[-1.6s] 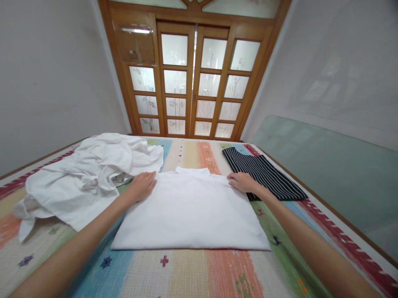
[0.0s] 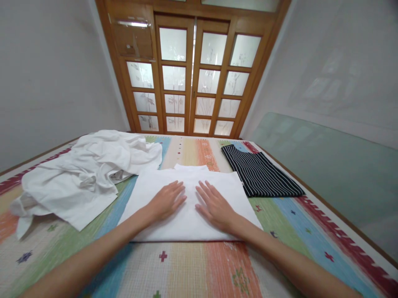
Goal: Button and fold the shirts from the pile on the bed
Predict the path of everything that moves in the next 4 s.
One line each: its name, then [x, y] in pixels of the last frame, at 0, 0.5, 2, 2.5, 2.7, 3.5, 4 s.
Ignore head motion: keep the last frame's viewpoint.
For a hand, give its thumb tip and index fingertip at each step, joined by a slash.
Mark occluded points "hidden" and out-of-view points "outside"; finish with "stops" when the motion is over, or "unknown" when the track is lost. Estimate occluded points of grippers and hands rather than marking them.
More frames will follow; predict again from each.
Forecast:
white collared shirt: [190, 204] [191, 205] [180, 203] [197, 212] [203, 216] [192, 210] [191, 208]
left hand: [183, 197]/[185, 188] [171, 203]/[174, 188] [204, 246]/[209, 226] [178, 247]/[191, 243] [164, 233]/[176, 231] [169, 191]/[165, 179] [167, 195]/[166, 184]
right hand: [199, 205]/[196, 188] [215, 207]/[218, 191] [185, 178]/[186, 166] [201, 182]/[201, 173] [214, 190]/[213, 178] [218, 196]/[216, 176] [219, 193]/[217, 181]

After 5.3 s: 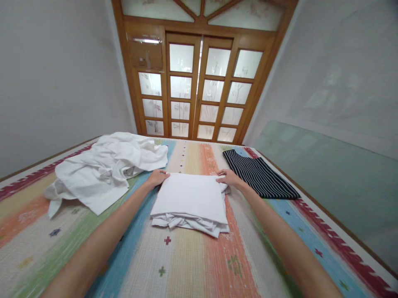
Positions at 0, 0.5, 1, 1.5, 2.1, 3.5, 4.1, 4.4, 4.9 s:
white collared shirt: [191, 199] [193, 192] [192, 195] [194, 199] [190, 195] [197, 199] [197, 206] stops
left hand: [171, 176]/[167, 176] [179, 219]/[184, 205] [173, 219]/[187, 209] [173, 224]/[186, 214] [206, 227]/[215, 213] [191, 181]/[191, 179] [179, 203]/[165, 207] [181, 202]/[171, 200] [181, 202]/[178, 195]
right hand: [216, 180]/[217, 175] [200, 221]/[195, 213] [206, 222]/[199, 217] [211, 238]/[205, 232] [210, 188]/[211, 178] [177, 239]/[163, 232] [228, 212]/[220, 210] [219, 201]/[221, 193] [212, 204]/[212, 198]

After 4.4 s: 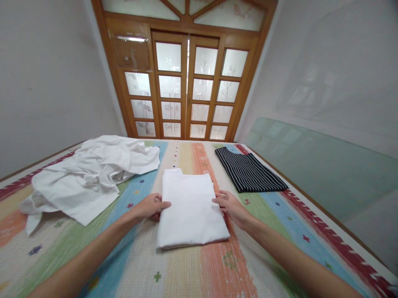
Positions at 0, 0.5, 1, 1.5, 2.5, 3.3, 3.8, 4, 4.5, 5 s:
white collared shirt: [190, 208] [190, 209] [187, 206] [196, 197] [252, 165] [248, 167] [250, 172] stops
white button-up shirt: [115, 157] [115, 157] [115, 157] [115, 157] [115, 157] [115, 157] [115, 157] [116, 159] [122, 159] [150, 180]
left hand: [174, 204]/[165, 204] [174, 204]/[172, 197] [174, 203]/[171, 194] [182, 198]/[171, 176] [240, 170]/[225, 160] [245, 190]/[243, 181] [149, 156]/[145, 147] [126, 156]/[118, 155] [167, 166]/[167, 172] [192, 195]/[188, 197]
right hand: [213, 200]/[215, 192] [206, 204]/[206, 197] [202, 198]/[201, 195] [211, 189]/[210, 179] [261, 166]/[262, 165] [247, 169]/[248, 165] [214, 167]/[214, 163] [198, 169]/[197, 170] [171, 159]/[169, 157] [173, 162]/[173, 162]

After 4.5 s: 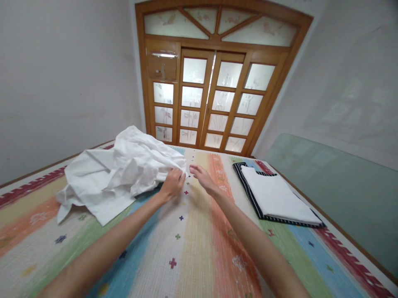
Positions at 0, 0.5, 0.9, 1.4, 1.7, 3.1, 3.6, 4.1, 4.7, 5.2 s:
white button-up shirt: [143, 161] [165, 186] [185, 175] [202, 186] [202, 196] [215, 182] [206, 204] [203, 208] [202, 199] [207, 197]
left hand: [184, 176]/[184, 181] [207, 212]/[203, 213] [180, 194]/[182, 178] [174, 183]/[169, 187] [166, 175]/[167, 168] [171, 130]/[169, 127] [179, 161]/[178, 165] [153, 168]/[155, 168] [150, 168]/[150, 154] [137, 165]/[139, 163]
right hand: [190, 170]/[187, 166] [190, 172]/[190, 172] [227, 152]/[225, 154] [275, 172]/[275, 176] [242, 184]/[240, 180] [267, 142]/[269, 147] [213, 169]/[212, 168] unknown

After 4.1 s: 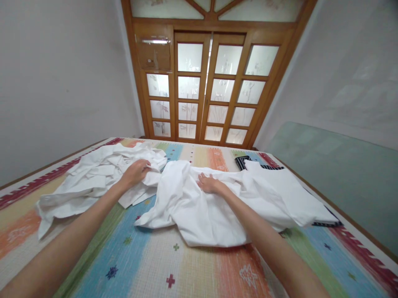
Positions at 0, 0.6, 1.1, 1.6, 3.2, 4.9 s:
white button-up shirt: [205, 207] [203, 198] [208, 196] [204, 193] [201, 190] [181, 175]
left hand: [147, 169]/[149, 169] [142, 170]/[141, 154] [128, 168]/[130, 165] [114, 135]/[116, 132] [162, 198]/[160, 197] [123, 182]/[116, 189]

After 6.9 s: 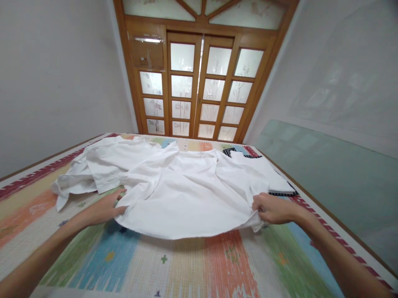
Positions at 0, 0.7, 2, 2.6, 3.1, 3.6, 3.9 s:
white button-up shirt: [192, 195] [203, 205] [196, 210] [191, 210] [194, 204] stops
left hand: [128, 207]/[128, 192] [160, 224]/[173, 214] [131, 273]/[144, 254] [158, 167]/[159, 162] [178, 153]/[176, 159] [182, 161]/[184, 161] [178, 161]/[184, 161]

